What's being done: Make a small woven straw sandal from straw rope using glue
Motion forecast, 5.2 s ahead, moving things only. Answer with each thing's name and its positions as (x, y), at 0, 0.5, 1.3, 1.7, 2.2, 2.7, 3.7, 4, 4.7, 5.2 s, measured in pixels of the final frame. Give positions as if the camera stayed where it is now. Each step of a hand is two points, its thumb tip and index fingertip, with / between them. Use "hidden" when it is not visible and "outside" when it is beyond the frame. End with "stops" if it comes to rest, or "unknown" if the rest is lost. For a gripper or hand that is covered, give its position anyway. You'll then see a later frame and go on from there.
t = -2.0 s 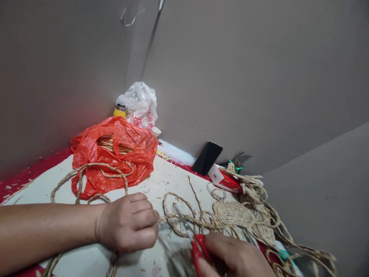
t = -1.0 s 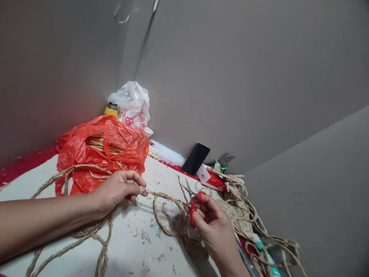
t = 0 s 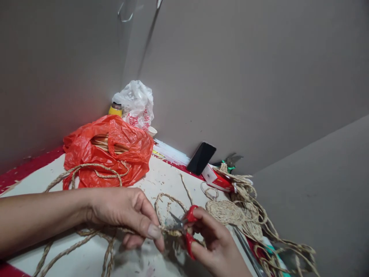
small red-handled scissors: (186, 225) (177, 230) (178, 225) (209, 219) (172, 223) (171, 227) (171, 228) (181, 216) (222, 202) (214, 205)
long braided straw rope: (167, 231) (165, 244) (163, 241) (162, 206) (151, 214) (148, 217) (148, 216) (151, 211) (163, 220) (166, 230)
left hand: (163, 237)/(164, 252) (172, 256)/(165, 262) (169, 245)/(164, 246) (161, 215)/(160, 208) (160, 211)/(157, 207) (159, 216)/(155, 210) (158, 214)/(155, 208) (158, 212)/(154, 205) (154, 234)/(158, 224) (164, 239)/(161, 234)
right hand: (187, 239)/(185, 226) (181, 246)/(178, 232) (173, 238)/(176, 225) (191, 227)/(193, 227) (178, 236)/(185, 240) (177, 237)/(184, 243) (176, 235)/(183, 243) (181, 223)/(185, 237) (212, 201)/(198, 198) (198, 206)/(188, 203)

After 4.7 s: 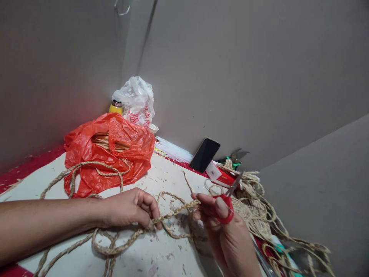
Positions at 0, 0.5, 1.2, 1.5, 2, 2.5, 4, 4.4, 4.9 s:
small red-handled scissors: (227, 199) (218, 202) (222, 198) (218, 197) (220, 196) (213, 194) (231, 196) (237, 193) (245, 204)
long braided straw rope: (164, 218) (168, 227) (168, 223) (166, 216) (165, 212) (164, 217) (169, 219) (171, 234) (179, 249)
left hand: (156, 232)/(160, 221) (166, 238)/(162, 232) (161, 236)/(162, 224) (159, 226)/(162, 216) (153, 218)/(158, 220) (162, 222)/(161, 219) (158, 228)/(159, 220) (164, 247)/(157, 233) (171, 232)/(175, 214)
right hand: (216, 198)/(201, 195) (202, 203)/(191, 200) (211, 197)/(199, 193) (209, 194)/(198, 193) (208, 195)/(198, 193) (202, 192)/(194, 192) (226, 191)/(211, 186) (231, 191)/(217, 189) (237, 204)/(215, 195)

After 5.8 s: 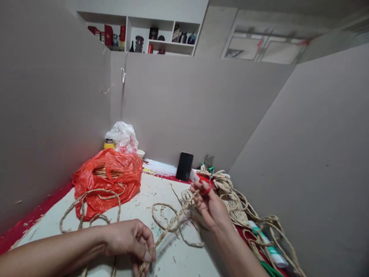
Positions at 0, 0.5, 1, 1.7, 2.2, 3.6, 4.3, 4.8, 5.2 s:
small red-handled scissors: (206, 184) (191, 143) (171, 182) (163, 214) (168, 212) (169, 209) (166, 212) (166, 212) (168, 206)
long braided straw rope: (164, 233) (155, 223) (146, 219) (155, 233) (156, 230) (158, 234) (156, 229) stops
left hand: (155, 263)/(154, 261) (151, 260)/(151, 254) (149, 226)/(152, 224) (156, 237)/(158, 221) (157, 237)/(153, 238) (157, 248)/(153, 250) (158, 235)/(152, 242) (155, 227)/(155, 235) (156, 235)/(155, 241)
right hand: (201, 182)/(198, 185) (184, 139)/(181, 146) (168, 187)/(175, 192) (154, 222)/(159, 229) (161, 215)/(167, 223) (160, 213)/(164, 225) (158, 217)/(163, 225) (157, 219)/(163, 226) (162, 209)/(163, 221)

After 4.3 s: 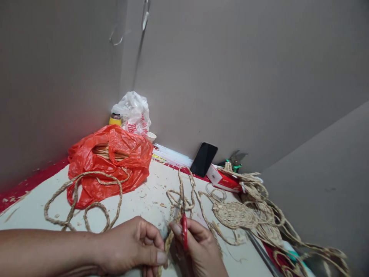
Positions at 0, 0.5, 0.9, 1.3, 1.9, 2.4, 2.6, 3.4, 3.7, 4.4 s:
small red-handled scissors: (184, 219) (183, 218) (187, 212) (185, 213) (183, 214) (185, 210) (182, 209) (178, 217) (186, 207) (188, 211)
long braided straw rope: (168, 243) (166, 243) (167, 241) (165, 245) (165, 243) (162, 234) (166, 238) (165, 235) (167, 237) (168, 239)
left hand: (174, 260)/(160, 259) (168, 243)/(166, 250) (169, 256)/(164, 259) (167, 266)/(166, 264) (169, 262)/(163, 268) (163, 236)/(160, 237) (165, 250)/(162, 249) (167, 242)/(162, 241) (169, 254)/(161, 251) (168, 258)/(160, 261)
right hand: (171, 226)/(177, 236) (170, 227)/(176, 236) (178, 216)/(178, 230) (176, 217)/(179, 233) (174, 220)/(180, 234) (177, 214)/(176, 227) (176, 211)/(170, 218) (167, 225)/(173, 236) (177, 209)/(171, 218) (179, 217)/(183, 231)

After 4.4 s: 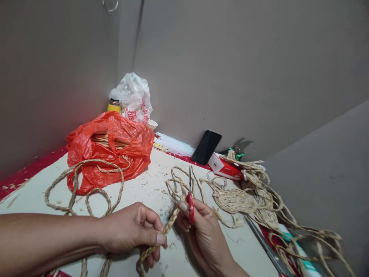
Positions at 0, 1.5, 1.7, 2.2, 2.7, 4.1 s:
small red-handled scissors: (190, 198) (177, 207) (175, 209) (174, 211) (180, 208) (171, 214)
long braided straw rope: (170, 224) (160, 214) (161, 217) (163, 215) (158, 213) (144, 210)
left hand: (170, 243)/(162, 244) (167, 219)/(170, 204) (169, 225)/(170, 206) (169, 217)/(168, 222) (161, 212)/(163, 206) (155, 199)/(154, 195)
right hand: (181, 203)/(185, 217) (167, 212)/(174, 227) (168, 214)/(176, 230) (171, 218)/(172, 232) (173, 214)/(177, 230) (174, 220)/(185, 231)

